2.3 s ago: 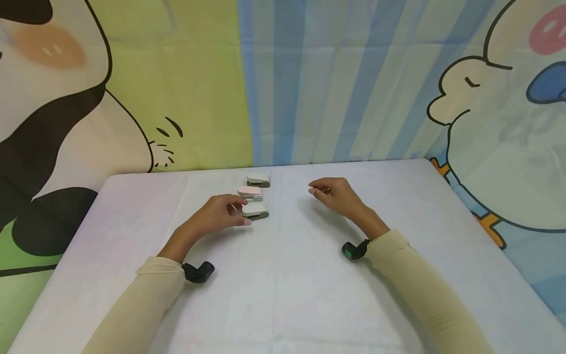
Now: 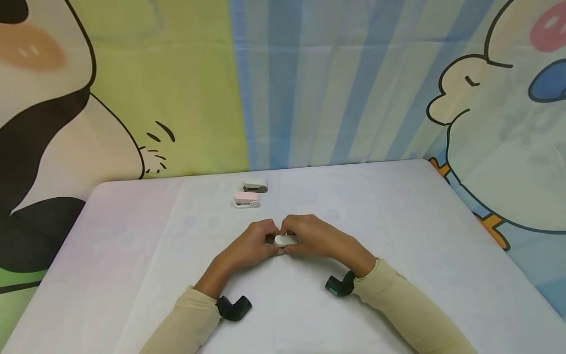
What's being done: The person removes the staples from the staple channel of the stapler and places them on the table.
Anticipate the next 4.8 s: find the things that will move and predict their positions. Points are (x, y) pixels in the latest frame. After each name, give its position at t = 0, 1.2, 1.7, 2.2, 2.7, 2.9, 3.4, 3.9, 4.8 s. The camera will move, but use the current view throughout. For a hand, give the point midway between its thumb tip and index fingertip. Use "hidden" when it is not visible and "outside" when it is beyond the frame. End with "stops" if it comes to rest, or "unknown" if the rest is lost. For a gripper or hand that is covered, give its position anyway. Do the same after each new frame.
white and grey stapler: (285, 241) (289, 240) (298, 240) (292, 242) (280, 244) (280, 244) (277, 241) (278, 243) (297, 240)
small strip of staples: hidden (281, 241) (281, 242) (280, 242) (279, 243) (278, 242) (279, 241) (281, 241) (300, 207)
right hand: (281, 244) (291, 241) (308, 242) (294, 228) (282, 245) (283, 247) (280, 246) (281, 246) (300, 210)

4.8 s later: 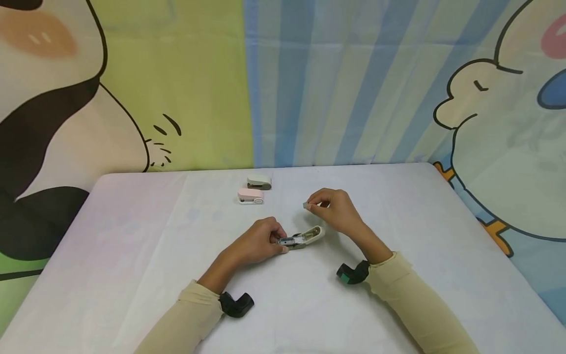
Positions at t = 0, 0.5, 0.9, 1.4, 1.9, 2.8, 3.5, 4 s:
small strip of staples: (306, 206) (310, 192) (301, 187) stops
right hand: (305, 208) (310, 192) (302, 187) (303, 187) (307, 192) (294, 209) (309, 235) (312, 235)

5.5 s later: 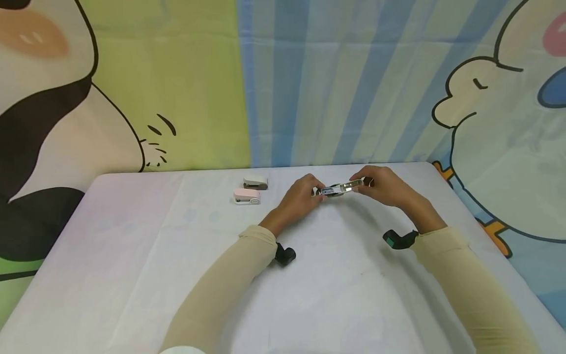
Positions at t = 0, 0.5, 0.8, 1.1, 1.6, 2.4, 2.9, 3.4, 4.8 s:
pink stapler: (247, 196) (247, 196) (247, 196) (247, 196) (247, 196) (247, 196) (247, 196) (246, 196) (271, 220)
left hand: (324, 194) (332, 185) (330, 188) (331, 188) (328, 187) (303, 181) (276, 178) (243, 192) (266, 224)
right hand: (352, 186) (358, 176) (356, 176) (356, 176) (354, 170) (313, 166) (279, 179) (253, 193) (275, 221)

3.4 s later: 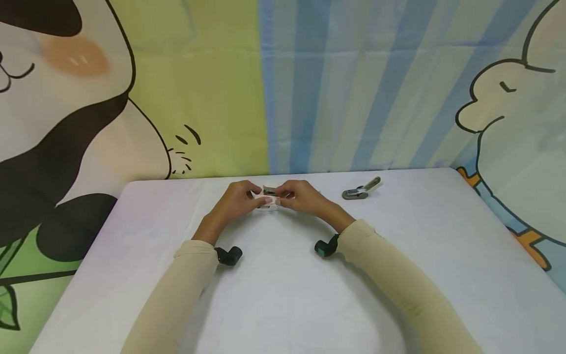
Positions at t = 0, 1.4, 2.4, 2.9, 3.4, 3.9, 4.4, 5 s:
pink stapler: (267, 202) (291, 225) (311, 248) (311, 249) (310, 247) (310, 244) (312, 241) (315, 240)
left hand: (263, 197) (285, 230) (302, 256) (302, 257) (301, 254) (302, 256) (301, 252) (299, 247)
right hand: (272, 198) (295, 226) (312, 253) (308, 255) (306, 256) (307, 248) (313, 245) (319, 245)

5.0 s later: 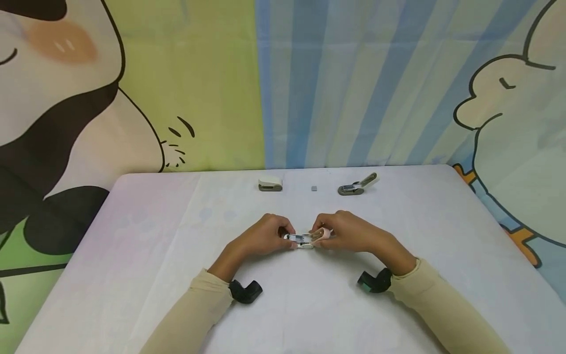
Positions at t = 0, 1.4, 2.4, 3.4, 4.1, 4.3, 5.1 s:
pink stapler: (309, 238) (299, 242) (298, 242) (301, 242) (312, 241) stops
small strip of staples: (292, 237) (298, 240) (300, 240) (300, 231) (321, 198) (323, 195) (311, 197)
right hand: (313, 241) (302, 245) (303, 244) (303, 235) (324, 204) (325, 199) (312, 198)

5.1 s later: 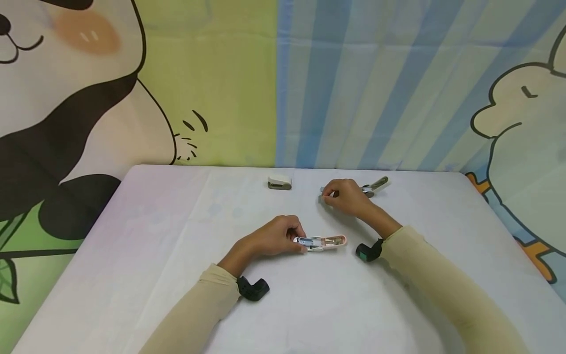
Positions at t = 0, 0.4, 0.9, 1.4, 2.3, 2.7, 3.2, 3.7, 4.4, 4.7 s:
pink stapler: (320, 243) (320, 242) (320, 242) (320, 242) (321, 242) (322, 242) (331, 241) (357, 226) (372, 212) (372, 208)
left hand: (303, 247) (303, 247) (303, 247) (303, 246) (304, 246) (304, 247) (314, 247) (342, 231) (359, 216) (356, 215)
right hand: (322, 198) (321, 198) (327, 198) (329, 201) (333, 244) (333, 245) (343, 244) (370, 228) (387, 211) (386, 206)

